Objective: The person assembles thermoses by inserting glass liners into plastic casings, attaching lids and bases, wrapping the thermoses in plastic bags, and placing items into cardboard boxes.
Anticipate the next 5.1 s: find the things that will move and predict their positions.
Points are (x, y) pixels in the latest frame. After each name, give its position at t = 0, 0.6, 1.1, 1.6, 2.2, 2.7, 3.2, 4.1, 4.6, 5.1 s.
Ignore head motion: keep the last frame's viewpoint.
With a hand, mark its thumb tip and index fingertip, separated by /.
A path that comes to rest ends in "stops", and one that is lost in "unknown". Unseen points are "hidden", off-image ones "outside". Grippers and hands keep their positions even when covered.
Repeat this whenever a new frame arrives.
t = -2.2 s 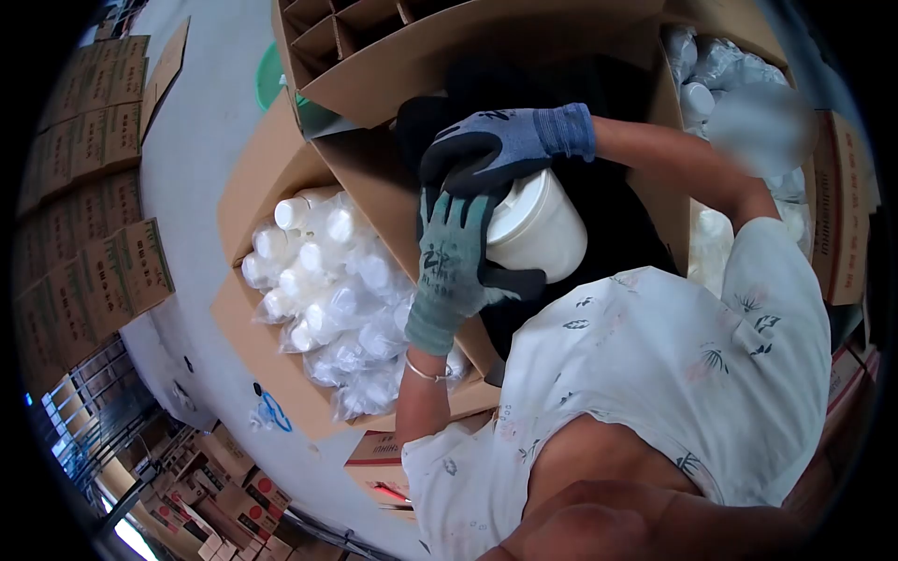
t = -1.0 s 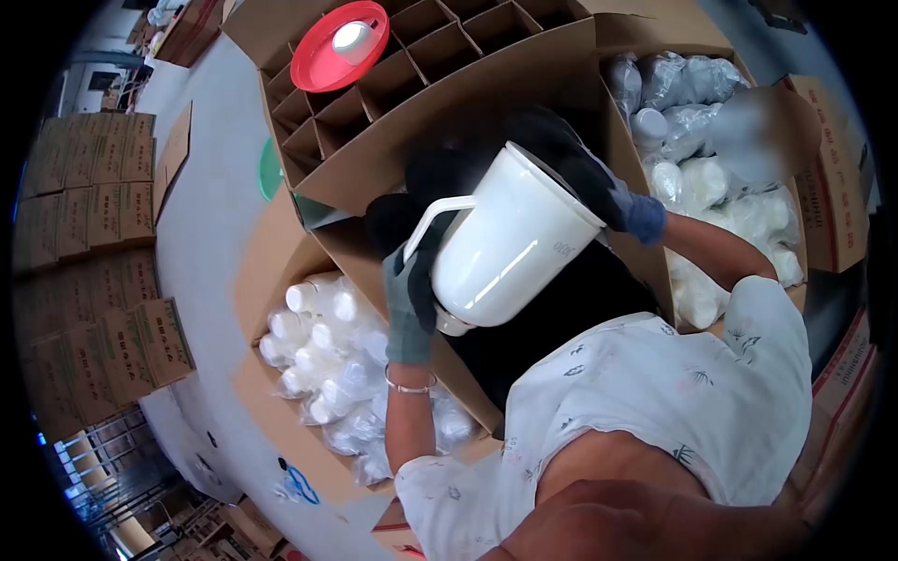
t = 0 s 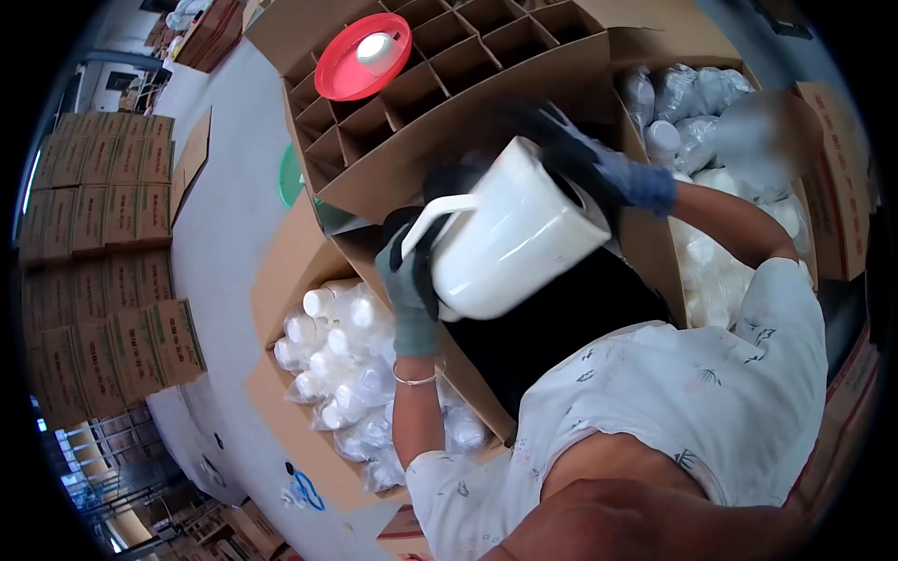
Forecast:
white thermos with handle: (512, 236) (488, 200) (448, 229) (408, 284) (331, 219) (377, 225) (464, 247) (425, 293) (423, 286) (426, 272)
white cup lid: (376, 52) (376, 52) (376, 52) (376, 52) (381, 153) (484, 239) hidden hidden hidden (322, 280)
white thermos base with black center: (565, 188) (542, 163) (461, 165) (356, 228) (269, 261) (288, 224) (463, 203) (427, 268) (423, 245) (458, 271)
small metal key tool: hidden hidden hidden hidden (360, 53) (360, 53) (360, 53) (358, 82) hidden hidden
left hand: (436, 249)/(434, 226) (446, 232)/(453, 210) (372, 244)/(371, 234) (369, 290)/(364, 275) (379, 243)/(359, 235) (361, 268)/(346, 260) (375, 246)/(364, 206) (354, 274)/(344, 261) (354, 277)/(355, 272) (390, 278)/(379, 279)
right hand: (545, 164)/(509, 146) (514, 135)/(488, 143) (454, 188)/(403, 146) (344, 143)/(314, 126) (388, 178)/(348, 122) (451, 177)/(436, 168) (424, 117)/(407, 108) (337, 65)/(339, 72) (420, 235)/(385, 214) (437, 144)/(428, 135)

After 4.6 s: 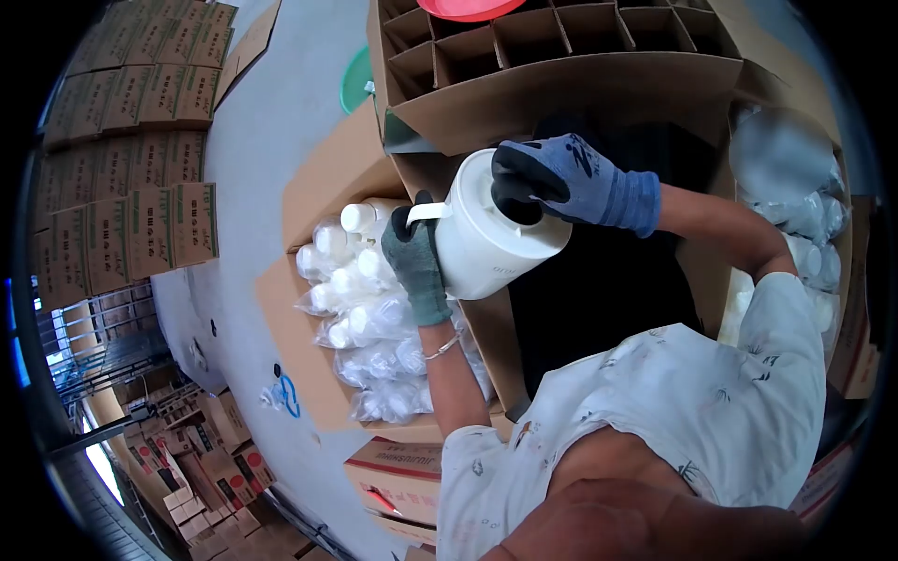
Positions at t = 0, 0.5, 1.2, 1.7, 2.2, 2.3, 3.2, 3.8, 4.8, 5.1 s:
white thermos with handle: (487, 238) (504, 231) (585, 285) (585, 285) (585, 285) (585, 285) (585, 285) (585, 285) (375, 205) (380, 201)
white cup lid: hidden (386, 208) (561, 213) (561, 213) (561, 213) (561, 213) (561, 213) (561, 213) (361, 200) (392, 193)
white thermos base with black center: (516, 205) (562, 256) hidden hidden hidden hidden hidden hidden hidden hidden
clear plastic bag: hidden hidden (323, 238) (281, 225) (429, 73) (455, 63) (482, 120) (567, 271) (367, 207) (379, 199)
left hand: (423, 213)/(425, 208) (481, 237)/(470, 235) (345, 244)/(333, 242) (309, 223)/(309, 209) (371, 163)/(347, 121) (435, 153)/(396, 108) (476, 192)/(478, 177) (514, 366)/(518, 340) (380, 232)/(371, 229) (352, 227)/(349, 231)
right hand: (523, 197)/(493, 161) (569, 105)/(557, 89) outside (470, 84)/(442, 62) (448, 3)/(440, 21) outside/(447, 8) (597, 118)/(597, 80) (666, 349)/(657, 338) (484, 204)/(453, 183) (479, 201)/(447, 181)

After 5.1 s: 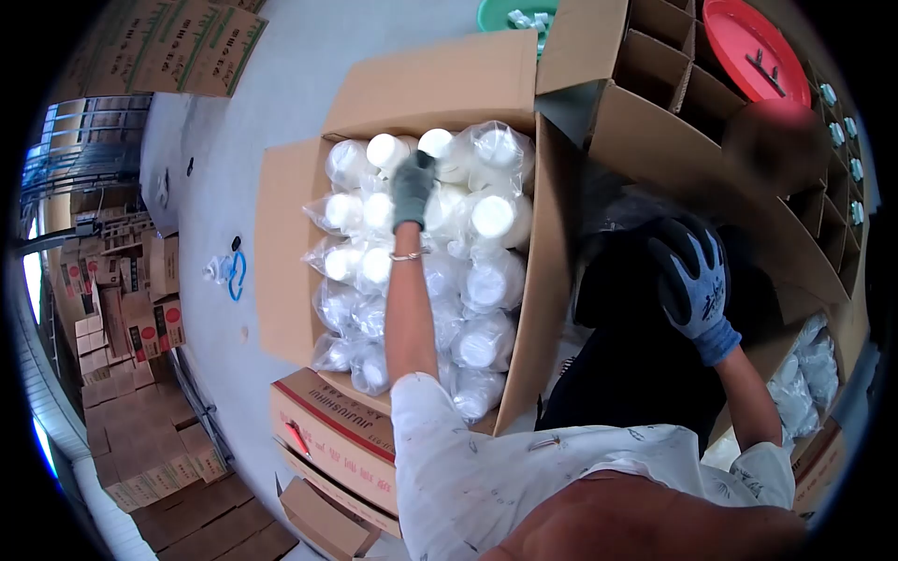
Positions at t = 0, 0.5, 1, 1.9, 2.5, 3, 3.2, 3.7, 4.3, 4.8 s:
white thermos with handle: (449, 156) (448, 155) (644, 306) (695, 429) (745, 344) (702, 417) (690, 412) (687, 401) (689, 384) (689, 384)
white cup lid: (436, 144) (431, 142) (602, 130) (775, 78) stops
white thermos base with black center: hidden hidden hidden hidden (762, 344) (682, 345) (675, 345) (684, 324) (739, 229) (717, 169)
left hand: (440, 162)/(431, 164) (429, 178)/(419, 174) (531, 280)/(518, 206) (725, 391)/(750, 339) (684, 325)/(688, 275) (665, 375)/(678, 337) (695, 382)/(708, 347) (672, 373)/(682, 331) (785, 286)/(786, 270) (776, 259)/(765, 223)
right hand: (663, 282)/(655, 240) (663, 278)/(656, 234) (780, 371)/(842, 257) (782, 94)/(794, 73) (766, 450)/(808, 434) (722, 432)/(753, 398) (726, 427)/(738, 402) (756, 395)/(774, 358) (826, 341)/(867, 302) (798, 290)/(813, 247)

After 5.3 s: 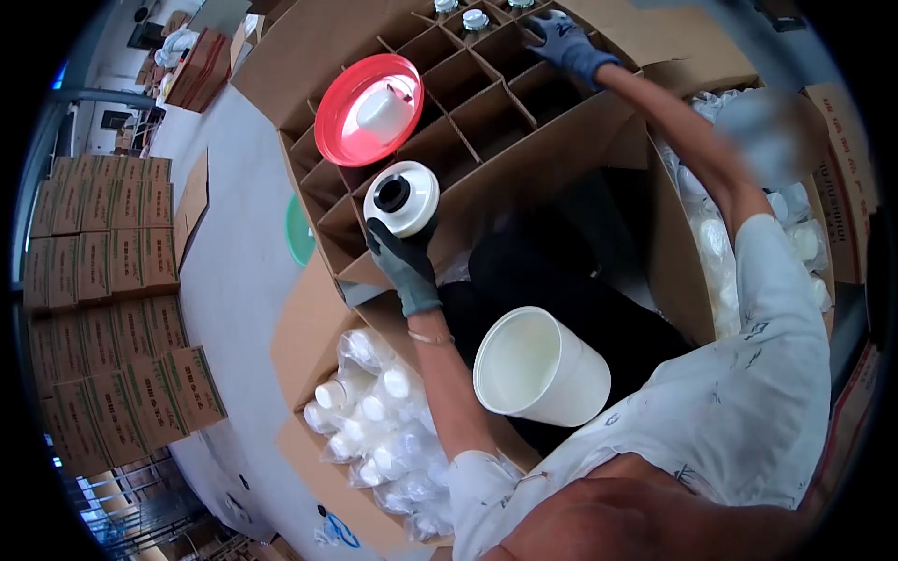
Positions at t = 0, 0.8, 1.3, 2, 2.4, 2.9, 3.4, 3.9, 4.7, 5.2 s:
white thermos with handle: (544, 369) (544, 369) (557, 378) (500, 423) (490, 406) (459, 331) (454, 356) (544, 394) (553, 404) (553, 404)
white thermos base with black center: (401, 198) (408, 191) (408, 194) (408, 194) (408, 194) (408, 194) (408, 194) (408, 196) (394, 269) (511, 342)
silver glass liner: (557, 22) (503, 77) (448, 378) (525, 416) (490, 394) (439, 279) (538, 308) (535, 338) (529, 380) hidden
left hand: (372, 219)/(381, 203) (464, 242)/(385, 204) (427, 377)/(364, 330) (495, 436)/(472, 419) (486, 394)/(479, 376) (482, 347)/(477, 332) (409, 363)/(399, 347) (531, 351)/(519, 338) (372, 331)/(373, 281) (513, 390)/(496, 349)
right hand: (522, 44)/(524, 22) (596, 31)/(564, 12) (538, 324)/(514, 302) (562, 477)/(465, 441) (535, 491)/(436, 468) (439, 391)/(371, 320) (535, 395)/(463, 295) (471, 230)/(434, 207) (445, 293)/(405, 260) (512, 258)/(496, 243)

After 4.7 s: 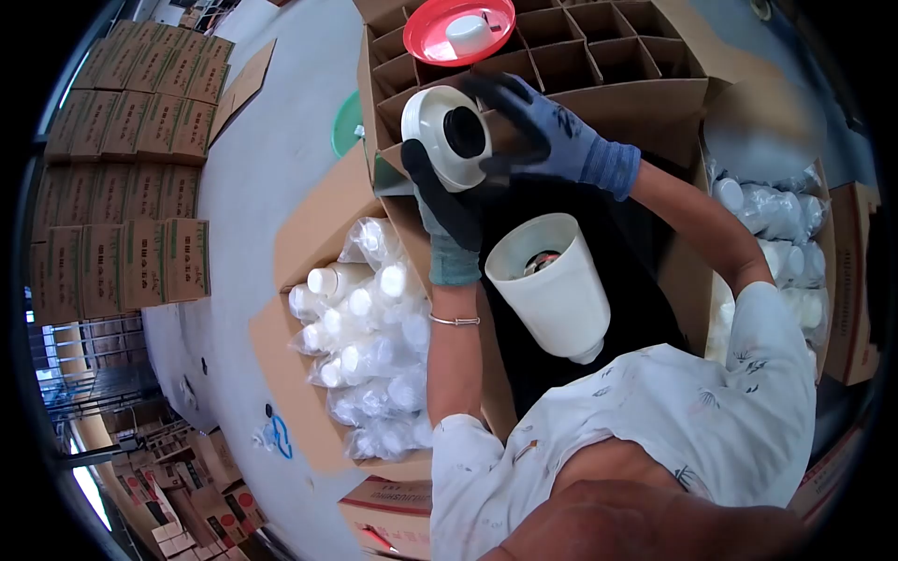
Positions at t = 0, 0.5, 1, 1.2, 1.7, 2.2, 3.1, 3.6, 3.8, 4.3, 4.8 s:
white thermos with handle: (553, 288) (553, 288) (572, 305) (573, 301) (610, 332) (614, 283) (617, 268) (584, 245) (480, 237) (444, 249) (451, 254)
white thermos base with black center: (448, 137) (528, 242) (548, 278) (572, 274) (642, 306) (657, 246) (635, 209) (593, 192) (496, 197) (469, 239) (473, 226)
left hand: (423, 148)/(435, 122) (523, 270)/(519, 226) (546, 306)/(536, 264) (507, 277)/(506, 246) (556, 331)/(553, 313) (559, 301)/(564, 275) (542, 241)/(548, 213) (467, 223)/(467, 201) (402, 241)/(409, 231) (384, 255)/(401, 248) (390, 253)/(405, 242)
right hand: (494, 152)/(470, 113) (557, 153)/(545, 142) (526, 267)/(501, 250) (566, 282)/(530, 246) (634, 283)/(617, 253) (642, 246)/(621, 225) (644, 212)/(619, 166) (601, 232)/(559, 163) (491, 100)/(469, 81) (476, 36)/(468, 21) (491, 54)/(473, 54)

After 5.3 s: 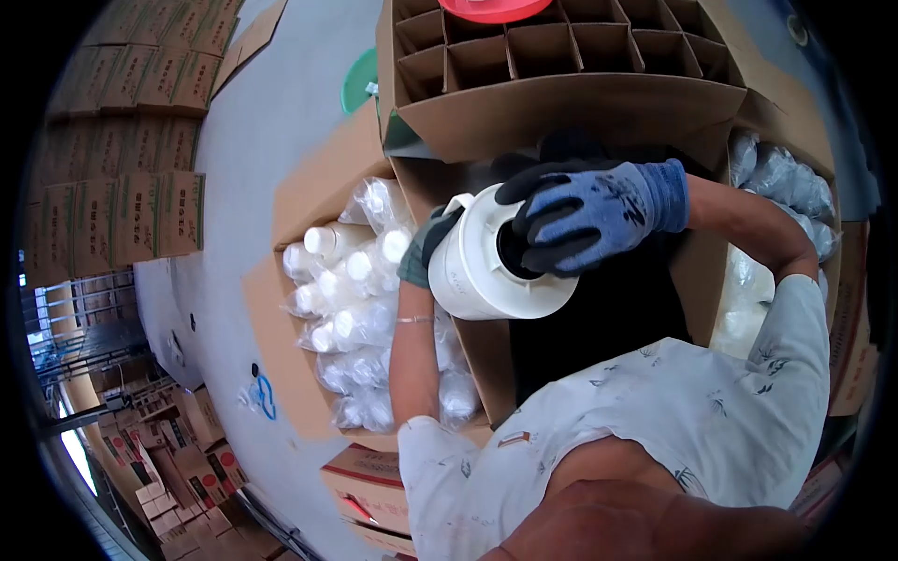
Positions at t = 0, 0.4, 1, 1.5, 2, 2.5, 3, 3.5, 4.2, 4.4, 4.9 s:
white thermos with handle: (484, 264) (491, 288) (513, 236) (446, 230) (405, 194) (420, 190) (419, 144) (435, 154) (591, 301) stops
white cup lid: outside outside outside outside outside outside (518, 2) (583, 147) (576, 222) stops
white thermos base with black center: (519, 250) (532, 285) (570, 208) hidden hidden hidden hidden (321, 178) hidden hidden hidden
clear plastic bag: hidden hidden hidden (510, 171) (510, 171) (510, 171) (510, 171) (510, 171) (510, 171) (510, 171) (423, 141)
red plastic tray: (495, 6) (495, 6) (495, 6) outside outside (523, 17) (540, 32) stops
small metal key tool: hidden hidden hidden hidden hidden (531, 29) (560, 55) stops
left hand: (457, 213)/(470, 207) (470, 235)/(481, 230) (445, 261)/(446, 240) (442, 290)/(434, 263) (397, 235)/(414, 215) (423, 228)/(431, 212) (463, 185)/(455, 166) (494, 223)/(483, 189) (452, 268)/(437, 246) (472, 211)/(453, 202) (370, 175)/(380, 163)
right hand: (562, 262)/(536, 261) (582, 302)/(558, 304) (559, 174)/(555, 186) outside outside (539, 22)/(528, 15) (519, 23)/outside (566, 190)/(570, 99) (558, 196)/(536, 173) (534, 139)/(522, 120) (508, 144)/(486, 110)

